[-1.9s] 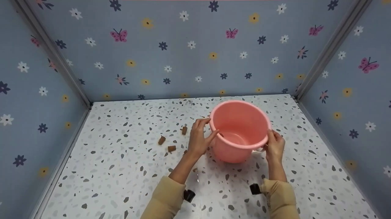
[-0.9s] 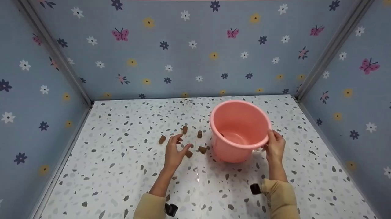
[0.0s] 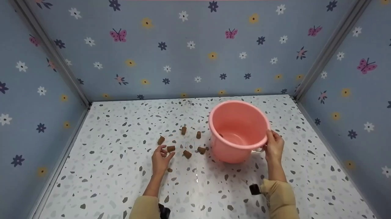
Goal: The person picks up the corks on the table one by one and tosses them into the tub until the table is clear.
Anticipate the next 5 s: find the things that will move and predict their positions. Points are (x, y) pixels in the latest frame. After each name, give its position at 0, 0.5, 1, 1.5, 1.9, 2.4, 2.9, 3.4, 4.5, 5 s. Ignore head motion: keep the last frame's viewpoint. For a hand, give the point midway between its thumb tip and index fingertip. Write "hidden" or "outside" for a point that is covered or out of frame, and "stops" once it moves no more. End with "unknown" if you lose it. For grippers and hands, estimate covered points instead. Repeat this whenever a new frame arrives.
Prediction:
brown cork: (171, 148) (171, 148) (171, 148) (171, 148) (171, 148) (173, 145) (179, 138) (189, 130) (220, 125) (230, 134)
left hand: (166, 146) (165, 145) (166, 145) (166, 145) (166, 145) (168, 143) (174, 136) (184, 128) (216, 123) (223, 123)

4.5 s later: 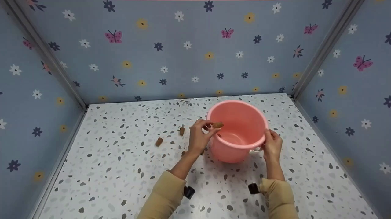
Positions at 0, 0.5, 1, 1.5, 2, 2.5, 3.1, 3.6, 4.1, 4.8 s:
brown cork: (218, 125) (229, 134) (239, 143) stops
left hand: (213, 123) (220, 123) (212, 120) (200, 123) (191, 130) (185, 136) (183, 144) (182, 149) (182, 151) (183, 153)

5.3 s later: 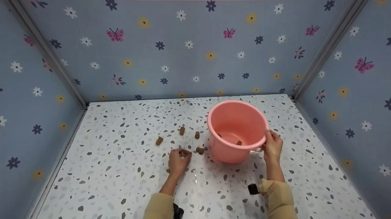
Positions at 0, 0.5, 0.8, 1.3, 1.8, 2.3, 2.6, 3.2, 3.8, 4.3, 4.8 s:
brown cork: (187, 153) (189, 147) (191, 142) (200, 134) (213, 127) (219, 125) (221, 124) hidden hidden hidden hidden
left hand: (185, 151) (186, 145) (188, 140) (197, 132) (210, 125) (215, 123) (219, 121) (218, 115) (207, 116) (190, 121) (178, 126)

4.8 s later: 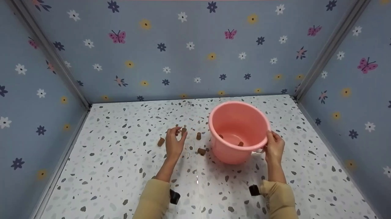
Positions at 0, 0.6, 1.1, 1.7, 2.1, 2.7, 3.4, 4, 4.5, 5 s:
brown cork: (161, 142) (161, 142) (161, 142) (161, 142) (161, 142) (161, 141) (161, 141) (162, 139) (169, 132) (178, 126)
left hand: (180, 127) (168, 133) (162, 138) (157, 141) (157, 140) (156, 141) (156, 141) (158, 139) (163, 132) (172, 126)

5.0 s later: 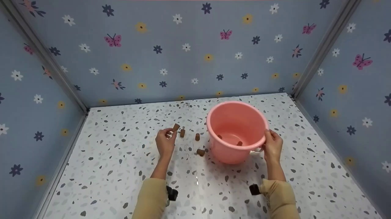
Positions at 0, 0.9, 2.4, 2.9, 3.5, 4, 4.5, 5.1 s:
brown cork: (176, 128) (200, 122) hidden hidden hidden hidden hidden hidden
left hand: (171, 128) (194, 122) (217, 121) (214, 122) (204, 127) (199, 133) (197, 140) (196, 148)

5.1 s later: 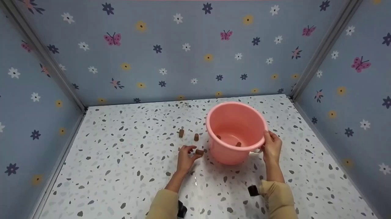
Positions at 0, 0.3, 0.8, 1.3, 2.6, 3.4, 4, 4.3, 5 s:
brown cork: (200, 152) (200, 152) (200, 152) (200, 153) (195, 138) (204, 129) (218, 126) (221, 126) (226, 142)
left hand: (194, 149) (193, 149) (193, 149) (192, 151) (188, 138) (197, 129) (211, 127) (214, 126) (214, 120)

